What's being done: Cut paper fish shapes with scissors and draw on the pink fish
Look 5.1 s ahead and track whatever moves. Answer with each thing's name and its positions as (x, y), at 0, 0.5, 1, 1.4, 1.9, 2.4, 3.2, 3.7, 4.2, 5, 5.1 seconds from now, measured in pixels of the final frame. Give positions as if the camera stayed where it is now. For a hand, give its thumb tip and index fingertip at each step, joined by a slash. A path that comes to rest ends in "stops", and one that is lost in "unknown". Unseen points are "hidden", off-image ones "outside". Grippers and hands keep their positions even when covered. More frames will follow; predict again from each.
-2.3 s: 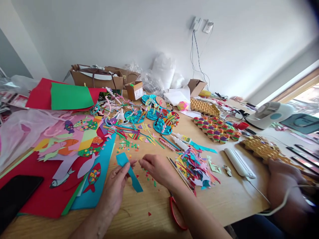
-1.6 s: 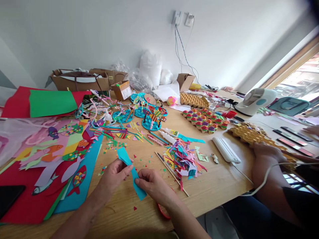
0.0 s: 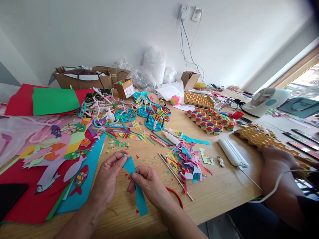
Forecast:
blue paper strip: (137, 185) (143, 189) (148, 179) (136, 170) (136, 153) (113, 152) (130, 154) (134, 160) (131, 159) (119, 147) (120, 147)
red-handled scissors: (172, 194) (172, 194) (172, 194) (172, 194) (172, 194) (163, 201) (167, 186) (154, 171) (153, 173) (148, 189) (146, 188)
left hand: (127, 158)/(127, 157) (119, 151)/(117, 151) (136, 171)/(137, 174) (139, 165)/(139, 170) (144, 176)/(146, 180) (137, 160)/(135, 164) (137, 163)/(137, 160) (144, 174)/(141, 172) (141, 176)/(142, 172) (133, 159)/(131, 155) (134, 160)/(132, 155)
right hand: (130, 172)/(132, 182) (136, 174)/(137, 183) (145, 166)/(143, 176) (141, 167)/(141, 169) (153, 156)/(153, 157) (159, 191)/(158, 192) (157, 196)/(156, 188) (139, 177)/(147, 171) (138, 178)/(145, 173) (142, 182)/(148, 196) (141, 182)/(147, 195)

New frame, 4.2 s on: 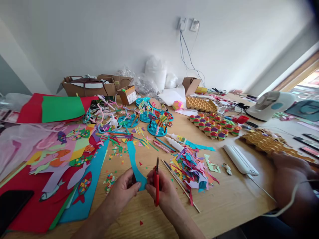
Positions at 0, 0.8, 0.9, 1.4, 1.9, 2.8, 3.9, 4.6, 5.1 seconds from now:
blue paper strip: (134, 167) (123, 154) (124, 154) (124, 155) (127, 157) (129, 158) (131, 163) (134, 169) (133, 165)
red-handled scissors: (157, 181) (152, 198) (150, 198) (149, 201) (150, 200) (150, 198) (149, 199) (150, 197) (154, 185)
left hand: (145, 184)/(146, 180) (136, 167)/(135, 162) (137, 168)/(136, 162) (135, 169)/(136, 160) (139, 173)/(138, 163) (139, 172)/(139, 166) (140, 174)/(139, 181) (145, 181)/(142, 188) (144, 178)/(140, 185)
right hand: (142, 187)/(148, 181) (145, 191)/(152, 206) (144, 190)/(151, 205) (143, 195)/(149, 208) (143, 192)/(148, 208) (144, 191)/(150, 205) (143, 192)/(148, 206) (144, 191)/(143, 204) (142, 189)/(146, 187)

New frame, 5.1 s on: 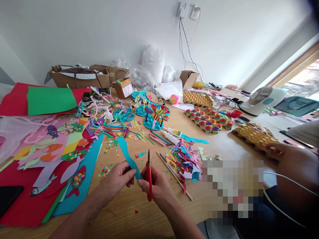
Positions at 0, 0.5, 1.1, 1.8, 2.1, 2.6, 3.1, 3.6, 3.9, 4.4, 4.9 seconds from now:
blue paper strip: (129, 158) (125, 163) (134, 172) (136, 177) (136, 178) (138, 184) (141, 192) (141, 194) (138, 197) (135, 177) (130, 168)
red-handled scissors: (149, 177) (146, 180) (144, 184) (143, 185) (142, 183) (143, 185) (143, 184) (143, 184) (144, 184) (149, 178) (148, 179)
left hand: (139, 170)/(136, 177) (127, 156)/(126, 161) (134, 161)/(132, 167) (135, 164)/(134, 171) (136, 163)/(133, 171) (135, 161)/(130, 172) (137, 165)/(130, 177) (138, 169)/(132, 180) (139, 172)/(135, 181) (133, 164)/(126, 174) (132, 163)/(129, 171)
right hand: (137, 181)/(141, 179) (136, 186)/(139, 186) (138, 175)/(138, 191) (135, 175)/(131, 190) (136, 176)/(135, 191) (136, 176)/(136, 191) (136, 175)/(134, 193) (136, 175)/(133, 192) (138, 175)/(139, 191) (142, 173)/(140, 185) (137, 185)/(142, 187)

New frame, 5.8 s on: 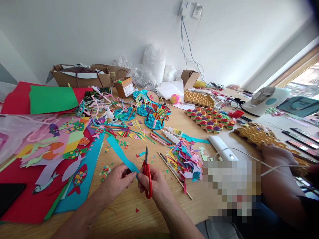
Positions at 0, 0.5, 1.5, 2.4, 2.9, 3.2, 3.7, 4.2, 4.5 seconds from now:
blue paper strip: (123, 156) (116, 150) (120, 152) (123, 155) (126, 157) (124, 157) (126, 158) (127, 161) (128, 161)
red-handled scissors: (147, 173) (146, 190) (145, 191) stops
left hand: (138, 173)/(134, 178) (132, 163)/(131, 165) (133, 165)/(133, 167) (136, 169)/(135, 173) (136, 167)/(135, 170) (135, 166)/(133, 170) (136, 168)/(135, 173) (137, 171)/(136, 175) (137, 172)/(136, 177)
right hand: (135, 173)/(139, 178) (139, 187)/(143, 199) (138, 186)/(142, 199) (139, 186)/(144, 199) (139, 184)/(144, 198) (139, 185)/(144, 199) (139, 184)/(145, 198) (139, 184)/(143, 197) (138, 184)/(140, 197)

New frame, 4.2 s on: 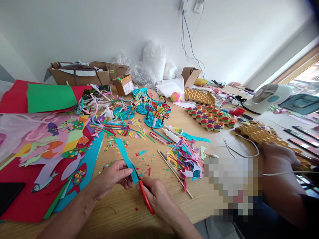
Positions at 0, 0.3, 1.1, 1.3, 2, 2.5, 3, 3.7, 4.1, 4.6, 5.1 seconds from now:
blue paper strip: (127, 160) (127, 160) (129, 160) (128, 164) (134, 173) (135, 175) (136, 175) (138, 183) (138, 183) (139, 189) (140, 195)
red-handled scissors: (143, 189) (143, 189) (149, 174) (147, 176) (144, 185) (145, 187) (145, 187) (144, 186) stops
left hand: (137, 170)/(135, 175) (137, 172)/(136, 176) (141, 173)/(137, 177) (134, 164)/(130, 170) (133, 163)/(132, 170) (134, 165)/(132, 171) (135, 164)/(134, 171) (136, 164)/(133, 173) (135, 164)/(132, 173) (136, 165)/(133, 174) (137, 168)/(134, 176)
right hand: (138, 183)/(143, 196) (137, 184)/(139, 196) (138, 181)/(142, 178) (136, 184)/(140, 181) (137, 178)/(134, 192) (137, 178)/(134, 192) (137, 178)/(138, 195) (137, 177)/(136, 194) (136, 177)/(136, 195) (136, 176)/(132, 191) (135, 177)/(131, 191)

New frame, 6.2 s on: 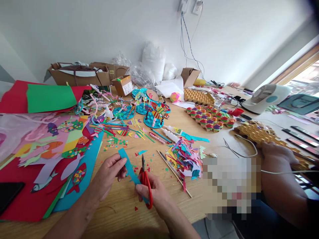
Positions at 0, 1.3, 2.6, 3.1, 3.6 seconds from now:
blue paper strip: (133, 175) (125, 154) (117, 148) stops
red-handled scissors: (145, 181) (147, 171) (142, 189) stops
left hand: (130, 159)/(124, 168) (134, 168)/(131, 173) (132, 163)/(132, 165) (133, 163)/(134, 166) (133, 164)/(131, 167)
right hand: (136, 184)/(138, 186) (136, 170)/(139, 175) (136, 184)/(142, 196) (136, 182)/(143, 197) (138, 182)/(144, 197)

